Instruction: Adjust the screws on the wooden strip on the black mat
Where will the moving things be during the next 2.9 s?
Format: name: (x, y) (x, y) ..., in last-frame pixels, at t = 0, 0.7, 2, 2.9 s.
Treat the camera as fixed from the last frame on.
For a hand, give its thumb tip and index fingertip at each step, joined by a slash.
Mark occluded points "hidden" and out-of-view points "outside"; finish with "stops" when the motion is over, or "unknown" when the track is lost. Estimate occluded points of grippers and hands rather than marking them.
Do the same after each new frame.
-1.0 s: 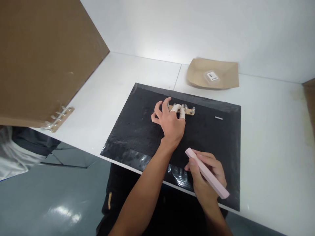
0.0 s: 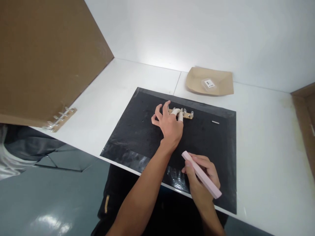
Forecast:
pink nail buffer block: (202, 174) (201, 174) (199, 173) (132, 161)
left hand: (177, 114)/(180, 114) (176, 115)/(179, 116) (156, 128)/(150, 112) (124, 126)/(154, 124)
right hand: (187, 163)/(191, 160) (186, 164)/(191, 160) (184, 163)/(188, 159) (137, 166)/(124, 164)

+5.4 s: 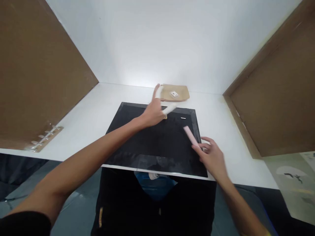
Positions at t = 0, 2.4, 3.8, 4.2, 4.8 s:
pink nail buffer block: (192, 138) (183, 127) (189, 132) (189, 130) (189, 128)
left hand: (174, 105)/(166, 84) (127, 106)/(125, 101) unknown
right hand: (193, 142)/(200, 137) (181, 130)/(185, 127) (182, 119)/(184, 119) (173, 128)/(174, 128) (187, 128)/(190, 127)

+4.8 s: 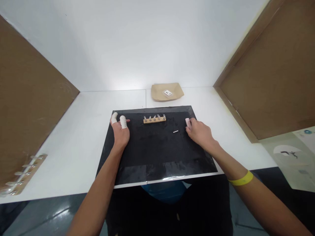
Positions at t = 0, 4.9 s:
left hand: (122, 116)/(118, 112) (74, 173)/(52, 168)

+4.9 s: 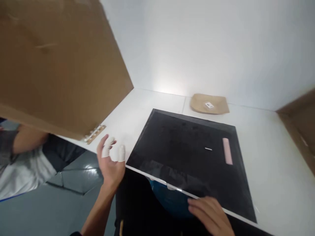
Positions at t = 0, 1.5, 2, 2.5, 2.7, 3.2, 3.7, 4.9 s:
wooden strip with metal pegs: (95, 134) (109, 131) (171, 117) (198, 135) (189, 133) stops
left hand: (122, 146)/(112, 137) (101, 184)/(103, 180) (98, 182)/(94, 175) (110, 177)/(100, 169) (110, 180)/(102, 171) unknown

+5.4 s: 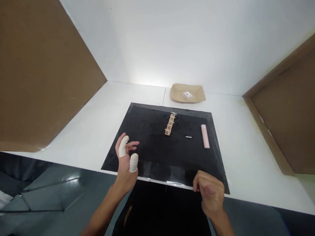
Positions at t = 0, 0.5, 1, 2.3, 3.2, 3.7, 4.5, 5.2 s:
wooden strip with metal pegs: (170, 125) (170, 125) (170, 125) (169, 125) (169, 130) (170, 133) (166, 132) (167, 131)
left hand: (134, 152)/(128, 136) (153, 116)/(152, 108) (169, 102)/(168, 98) (168, 100)/(168, 95) (163, 106)/(162, 99) (163, 107)/(163, 100) (143, 115)/(146, 108) (143, 123)/(146, 116)
right hand: (208, 184)/(200, 195) (197, 168)/(192, 189) (193, 166)/(186, 153) (160, 143)/(171, 133) (167, 146)/(178, 136) (167, 150)/(180, 142) (172, 145)/(184, 136) (175, 141)/(184, 132)

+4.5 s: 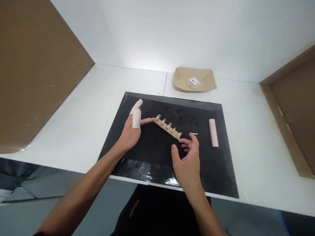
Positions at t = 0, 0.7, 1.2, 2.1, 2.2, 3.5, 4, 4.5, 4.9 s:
wooden strip with metal pegs: (167, 128) (169, 127) (170, 122) stops
left hand: (139, 110)/(143, 99) (139, 120)/(143, 109) (132, 110)/(142, 107) (126, 135)/(173, 116) (132, 145)/(190, 121) unknown
right hand: (175, 145)/(189, 133) (178, 140)/(189, 128) (176, 135)/(188, 122) (232, 171)/(194, 154) (247, 180)/(197, 171) unknown

